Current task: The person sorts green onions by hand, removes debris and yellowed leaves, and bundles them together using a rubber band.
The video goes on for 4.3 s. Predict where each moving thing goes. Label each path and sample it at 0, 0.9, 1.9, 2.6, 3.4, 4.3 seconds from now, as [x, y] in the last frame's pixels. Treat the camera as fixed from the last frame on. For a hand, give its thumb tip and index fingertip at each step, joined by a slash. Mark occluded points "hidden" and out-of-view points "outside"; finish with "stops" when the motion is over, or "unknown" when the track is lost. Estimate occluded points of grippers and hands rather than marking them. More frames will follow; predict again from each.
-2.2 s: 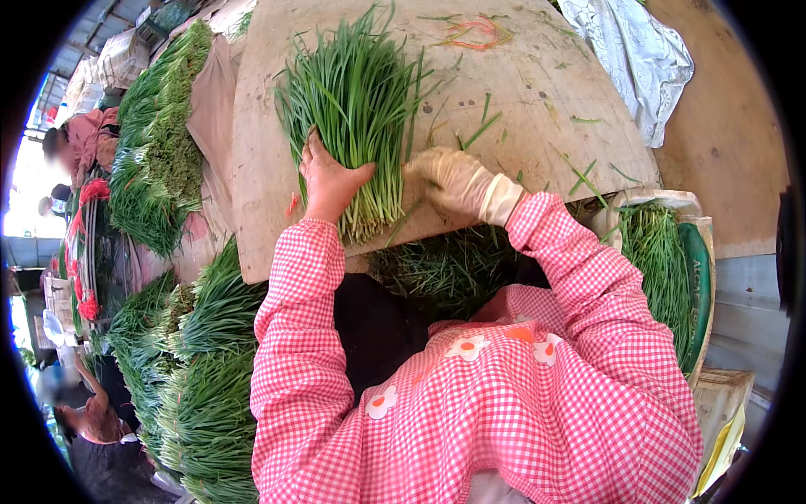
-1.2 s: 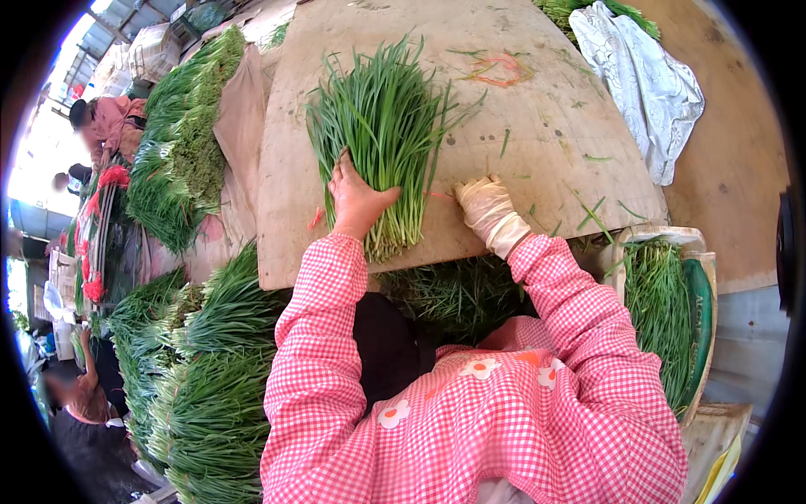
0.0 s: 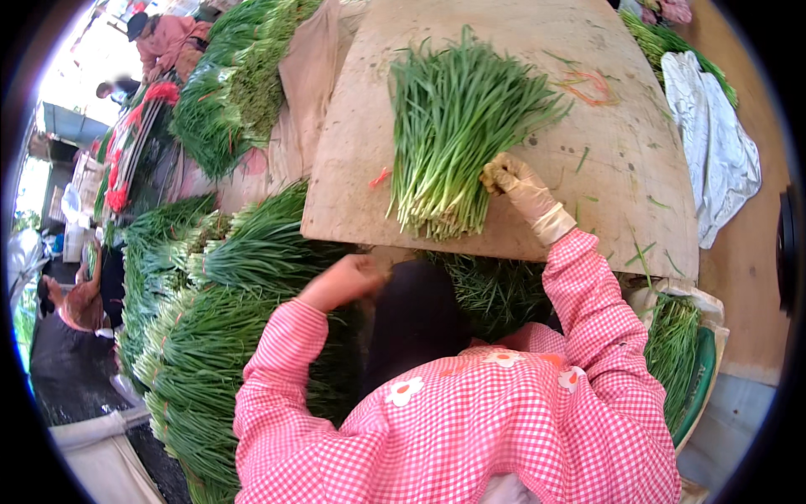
bunch of green onions: [456, 141] [456, 141] [456, 141] [466, 131] [491, 151] [478, 153]
red tie band: [380, 178] [389, 171] [404, 165] [420, 167] [438, 170] [439, 167]
left hand: [372, 292]/[370, 281] [380, 174]/[377, 170] [389, 155]/[399, 158] [455, 216]/[430, 164] [464, 230]/[435, 172] [431, 163]/[425, 154]
right hand: [491, 170]/[494, 180] [501, 172]/[507, 170] [513, 165]/[512, 165] [465, 198]/[470, 200] [439, 174]/[444, 181] [441, 173]/[449, 179]

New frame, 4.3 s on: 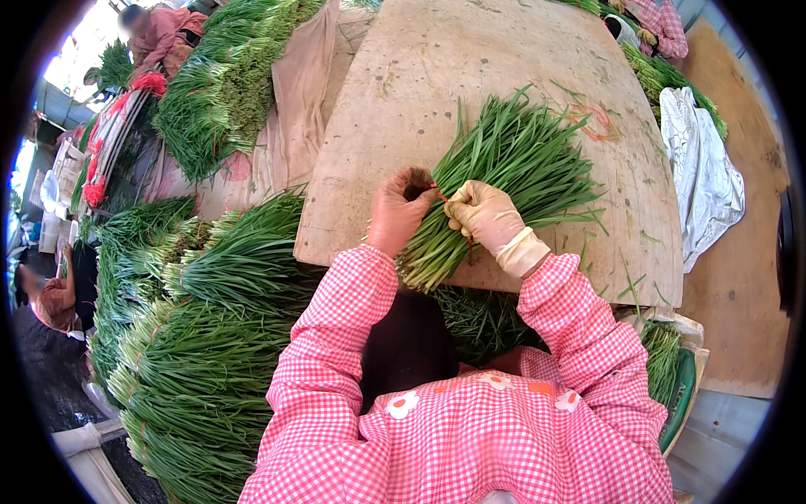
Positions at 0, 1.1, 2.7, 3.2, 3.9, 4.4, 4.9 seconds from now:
bunch of green onions: [491, 186] [486, 190] [501, 195] [501, 186] [502, 182] [501, 188] [487, 210]
red tie band: [440, 194] [442, 210] [463, 235] [457, 233] [458, 234] [457, 232] [470, 240]
left hand: [437, 191]/[430, 181] [443, 214]/[433, 171] [465, 256]/[428, 199] [460, 256]/[426, 199] [464, 256]/[425, 202] [464, 256]/[426, 199] [460, 255]/[462, 260]
right hand: [448, 204]/[454, 210] [448, 207]/[448, 205] [492, 288]/[492, 292] [484, 235]/[486, 219] [484, 198]/[494, 195] [634, 236]/[636, 227] [525, 301]/[503, 297]

